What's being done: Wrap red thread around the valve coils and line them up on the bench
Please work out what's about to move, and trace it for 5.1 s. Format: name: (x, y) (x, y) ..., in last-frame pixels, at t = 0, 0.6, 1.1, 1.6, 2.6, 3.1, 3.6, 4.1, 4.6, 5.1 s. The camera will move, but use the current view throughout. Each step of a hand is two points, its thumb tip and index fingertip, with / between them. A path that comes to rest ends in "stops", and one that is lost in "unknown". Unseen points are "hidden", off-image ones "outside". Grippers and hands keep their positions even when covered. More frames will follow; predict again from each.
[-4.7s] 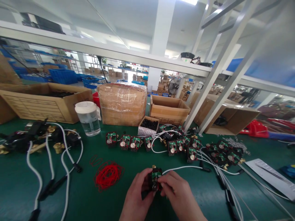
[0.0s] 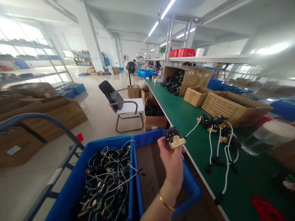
black valve with green circuit board and white cable: (174, 138) outside outside outside outside outside outside outside outside outside

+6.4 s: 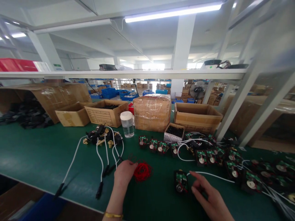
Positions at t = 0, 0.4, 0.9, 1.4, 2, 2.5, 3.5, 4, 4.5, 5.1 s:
black valve with green circuit board and white cable: (181, 182) (181, 182) (181, 182) (186, 183) (187, 182) (182, 181) (182, 180) (182, 180) (183, 180) (181, 181)
loop of red thread: hidden hidden (138, 163) (171, 178) (184, 192) (181, 178) (180, 174) (183, 173) (183, 173) (180, 172)
left hand: (136, 163)/(135, 168) (135, 162)/(133, 167) (137, 160)/(137, 163) (169, 170)/(164, 172) (183, 188)/(179, 189) (178, 177)/(175, 181) (175, 173)/(174, 176) (176, 171)/(174, 173) (178, 170)/(178, 173) (177, 170)/(177, 173)
right hand: (194, 188)/(190, 173) (193, 189)/(187, 175) (194, 188)/(188, 176) (191, 184)/(185, 180) (187, 195)/(187, 193) (187, 179)/(190, 181) (187, 175)/(187, 178) (191, 171)/(190, 174) (190, 175)/(188, 175) (184, 173)/(182, 171)

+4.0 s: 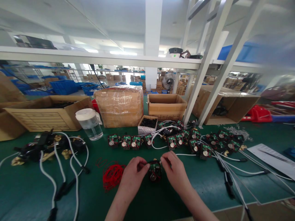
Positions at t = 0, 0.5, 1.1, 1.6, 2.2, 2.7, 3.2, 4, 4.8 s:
left hand: (148, 164)/(147, 165) (150, 162)/(151, 164) (149, 162)/(150, 164) (149, 163)/(150, 165) (149, 162)/(150, 165) (149, 163)/(150, 165) (148, 179)/(150, 163) (149, 183)/(151, 163) (149, 185)/(148, 163)
right hand: (163, 159)/(162, 162) (162, 163)/(160, 163) (157, 163)/(155, 162) (159, 163)/(155, 162) (161, 164)/(155, 160) (165, 176)/(156, 160) (163, 181)/(157, 160) (163, 180)/(157, 161) (161, 183)/(155, 161)

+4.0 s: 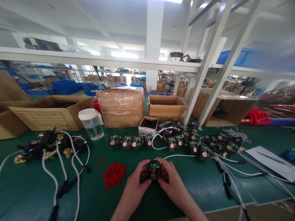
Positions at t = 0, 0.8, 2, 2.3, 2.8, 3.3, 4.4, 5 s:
small black plastic insert: hidden hidden hidden hidden (164, 163) (166, 169) (161, 172) (155, 172)
right hand: (163, 180)/(157, 160) (161, 182)/(155, 161) (142, 126)/(143, 124) (145, 120)/(146, 120) (165, 164)/(164, 160) (167, 170)/(164, 167) (162, 173)/(159, 171) (156, 173)/(155, 175)

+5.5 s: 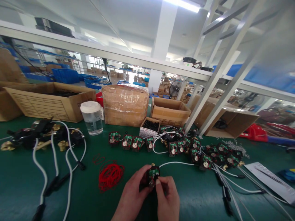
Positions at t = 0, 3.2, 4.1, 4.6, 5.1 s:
black valve with green circuit board and white cable: (153, 176) (174, 150) stops
black valve with green circuit board and white cable: (19, 139) hidden (3, 174) outside (130, 169)

